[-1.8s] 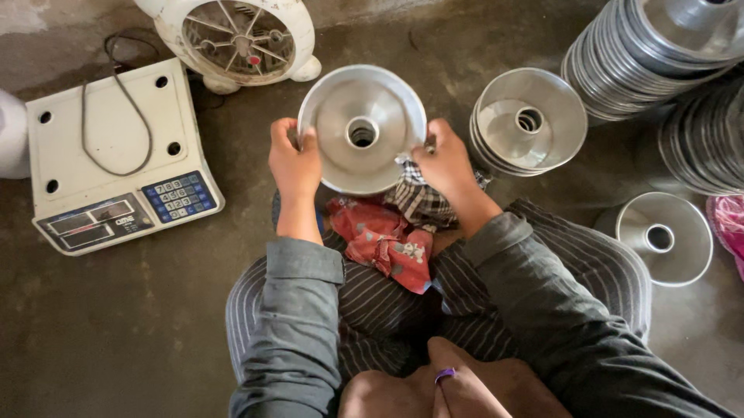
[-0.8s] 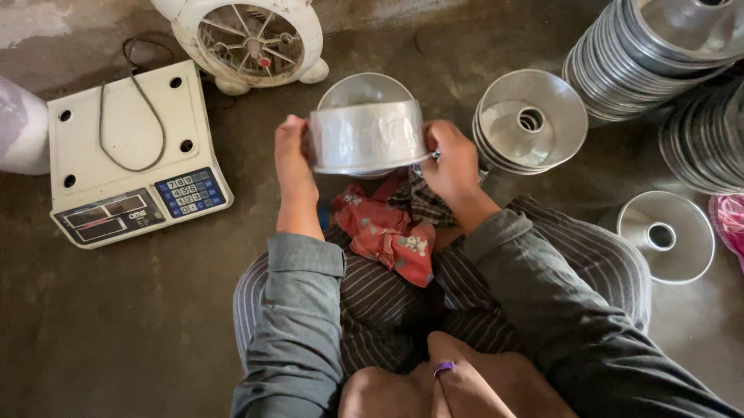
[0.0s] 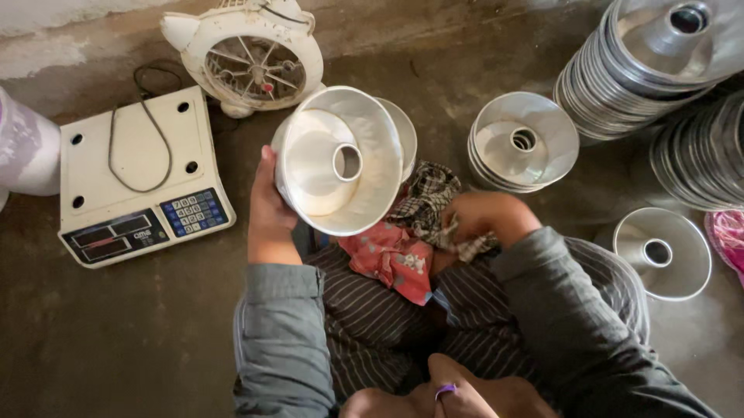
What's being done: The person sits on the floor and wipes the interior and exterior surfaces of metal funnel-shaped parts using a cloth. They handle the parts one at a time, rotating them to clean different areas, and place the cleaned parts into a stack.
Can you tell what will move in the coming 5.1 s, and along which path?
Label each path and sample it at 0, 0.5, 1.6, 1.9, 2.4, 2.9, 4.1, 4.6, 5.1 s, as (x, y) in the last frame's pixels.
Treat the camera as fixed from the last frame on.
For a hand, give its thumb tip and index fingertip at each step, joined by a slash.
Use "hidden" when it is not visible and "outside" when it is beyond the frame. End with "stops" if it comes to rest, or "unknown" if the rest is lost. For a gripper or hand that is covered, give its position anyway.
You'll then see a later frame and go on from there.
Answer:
aluminium tube cake pan: (338, 160) (386, 174) (443, 181) (430, 184) (429, 185) (382, 166) (360, 143) (393, 147) (364, 133)
black-and-white checkered cloth: (459, 232) (427, 115) hidden hidden hidden (424, 193) (387, 189) (475, 118) (373, 201)
left hand: (268, 148)/(295, 140) (341, 149)/(363, 143) (407, 192)/(410, 188) (403, 205)/(413, 185) (395, 199)/(408, 185) (351, 183)/(349, 162) (303, 158)/(329, 141) (306, 151)/(339, 132) (329, 164)/(355, 147)
right hand: (451, 247)/(442, 225) (438, 158)/(447, 133) (436, 156)/(416, 151) (436, 141)/(404, 144) (417, 153)/(397, 147) (424, 156)/(412, 139) (381, 220)/(379, 187) (480, 112)/(450, 106) (377, 218)/(376, 182)

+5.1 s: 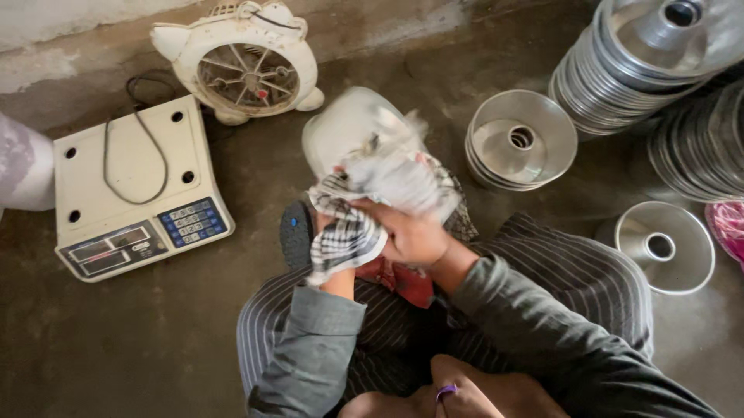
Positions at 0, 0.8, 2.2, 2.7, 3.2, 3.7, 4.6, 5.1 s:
aluminium tube cake pan: (360, 139) (516, 75) (524, 135) stops
aluminium tube cake pan: (366, 135) (366, 135) (363, 136) (367, 144) (370, 141) (358, 136) (376, 109) (385, 118)
black-and-white checkered cloth: (372, 209) (637, 62) (411, 204) (425, 205) (435, 198) (433, 190) (433, 170) (429, 181)
left hand: (326, 172)/(352, 154) (332, 157)/(332, 144) (331, 175)/(321, 164) (332, 173)/(323, 161) (320, 172)/(333, 165) (299, 168)/(325, 151) (311, 164)/(320, 165) (347, 148)/(323, 136)
right hand: (377, 226)/(374, 190) (555, 102)/(581, 89) (409, 163)/(419, 134) (400, 185)/(405, 140) (365, 197)/(373, 193) (353, 187)/(360, 184) (378, 166)/(383, 162) (381, 166)/(388, 162)

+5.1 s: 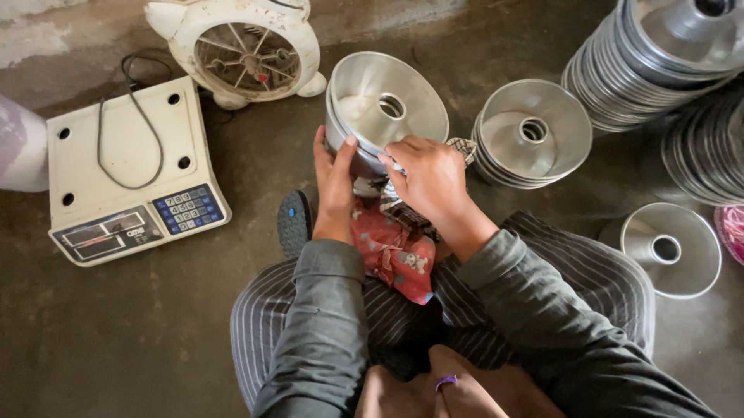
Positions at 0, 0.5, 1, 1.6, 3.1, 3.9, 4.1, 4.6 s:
aluminium tube cake pan: (388, 110) (386, 108) (390, 111) (374, 105) (408, 85) (369, 126) (369, 129) (380, 128)
black-and-white checkered cloth: (432, 176) (433, 173) (442, 171) (428, 175) (450, 160) (456, 168) (454, 171) (434, 206)
left hand: (348, 138)/(324, 124) (346, 151)/(326, 126) (340, 145)/(335, 129) (328, 148)/(329, 133) (325, 146)/(311, 136) (275, 155)/(314, 129) (271, 156)/(306, 130) (304, 149)/(332, 132)
right hand: (383, 159)/(391, 155) (382, 170)/(389, 163) (392, 172)/(391, 165) (386, 171)/(390, 151) (461, 119)/(476, 118) (428, 160)/(441, 157) (431, 158)/(441, 156) (434, 147)/(435, 141)

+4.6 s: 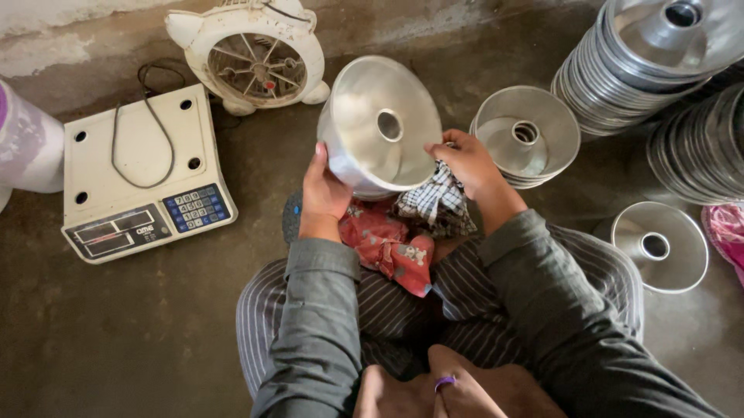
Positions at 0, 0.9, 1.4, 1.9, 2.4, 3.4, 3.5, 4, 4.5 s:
aluminium tube cake pan: (381, 125) (394, 144) (457, 138) (505, 122) (526, 116) (483, 134) (483, 133) (498, 128) (487, 132)
black-and-white checkered cloth: (432, 200) (420, 153) (438, 181) (454, 204) (457, 197) (441, 213) (441, 214) (449, 208) (440, 211)
black-and-white checkered cloth: (448, 223) (448, 223) (448, 223) (443, 199) (308, 189) (332, 179) (384, 202) (383, 198) (284, 157)
left hand: (312, 144)/(337, 130) (357, 146)/(374, 149) (418, 172)/(401, 133) (435, 216)/(436, 210) (278, 168)/(330, 150) (222, 177)/(284, 165) (318, 189)/(361, 185) (381, 199)/(366, 207) (228, 187)/(246, 143)
right hand: (432, 144)/(433, 139) (397, 200)/(379, 179) (460, 119)/(451, 106) (523, 85)/(514, 72) (542, 75)/(531, 63) (496, 89)/(484, 79) (495, 89)/(483, 80) (512, 82)/(498, 72) (505, 84)/(490, 74)

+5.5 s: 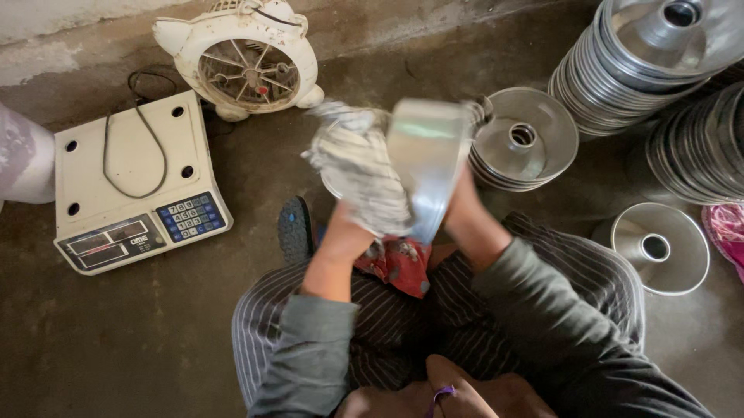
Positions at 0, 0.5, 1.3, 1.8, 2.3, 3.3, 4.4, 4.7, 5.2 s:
aluminium tube cake pan: (425, 166) (425, 195) (403, 202) (413, 200) (420, 203) (389, 201) (377, 201) (361, 177) (379, 163)
black-and-white checkered cloth: (477, 114) (465, 124) (448, 138) hidden hidden (446, 144) (410, 223) (421, 146) (394, 179)
black-and-white checkered cloth: (358, 168) (385, 210) (365, 217) (383, 220) (385, 226) (351, 213) (341, 235) (295, 216) (334, 201)
left hand: (376, 192)/(367, 167) (389, 233)/(381, 193) (375, 237)/(371, 195) (390, 240)/(386, 200) (384, 239)/(388, 200) (370, 218)/(370, 182) (342, 222)/(345, 199) (296, 178)/(305, 177) (340, 197)/(341, 183)
right hand: (427, 141)/(415, 127) (402, 167)/(395, 154) (379, 187)/(377, 177) (392, 176)/(386, 171) (404, 168)/(392, 165) (387, 192)/(373, 185) (389, 168)/(381, 170) (427, 167)/(415, 126) (370, 236)/(359, 208)

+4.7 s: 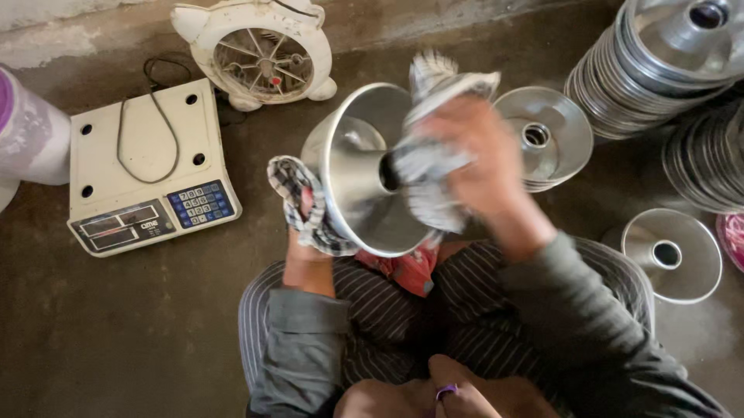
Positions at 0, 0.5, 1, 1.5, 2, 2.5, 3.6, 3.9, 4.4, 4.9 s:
aluminium tube cake pan: (372, 170) (393, 155) (556, 79) (530, 127) stops
aluminium tube cake pan: (388, 129) (388, 129) (388, 129) (388, 129) (388, 129) (367, 106) (328, 113) (335, 113) (363, 111) (406, 78)
black-and-white checkered cloth: (436, 139) (407, 173) (511, 118) (511, 105) (443, 185) (424, 183) (421, 171) (422, 170) (420, 191) (428, 171)
black-and-white checkered cloth: (305, 207) (345, 193) (303, 178) (252, 160) (237, 142) (309, 150) (292, 150) (291, 147) (308, 151) (262, 157)
left hand: (307, 169)/(316, 168) (352, 189)/(352, 175) (239, 178)/(270, 143) (179, 136)/(203, 121) (218, 121)/(217, 121) (330, 148)/(317, 147) (281, 147)/(299, 131) (312, 153)/(302, 133) (329, 157)/(312, 133) (229, 177)/(258, 141)
right hand: (442, 161)/(431, 118) (380, 228)/(370, 201) (505, 146)/(525, 119) (560, 84)/(562, 82) (430, 171)/(434, 150) (413, 162)/(422, 146) (416, 156)/(428, 143) (421, 154)/(431, 141) (430, 151)/(414, 148) (452, 134)/(440, 132)

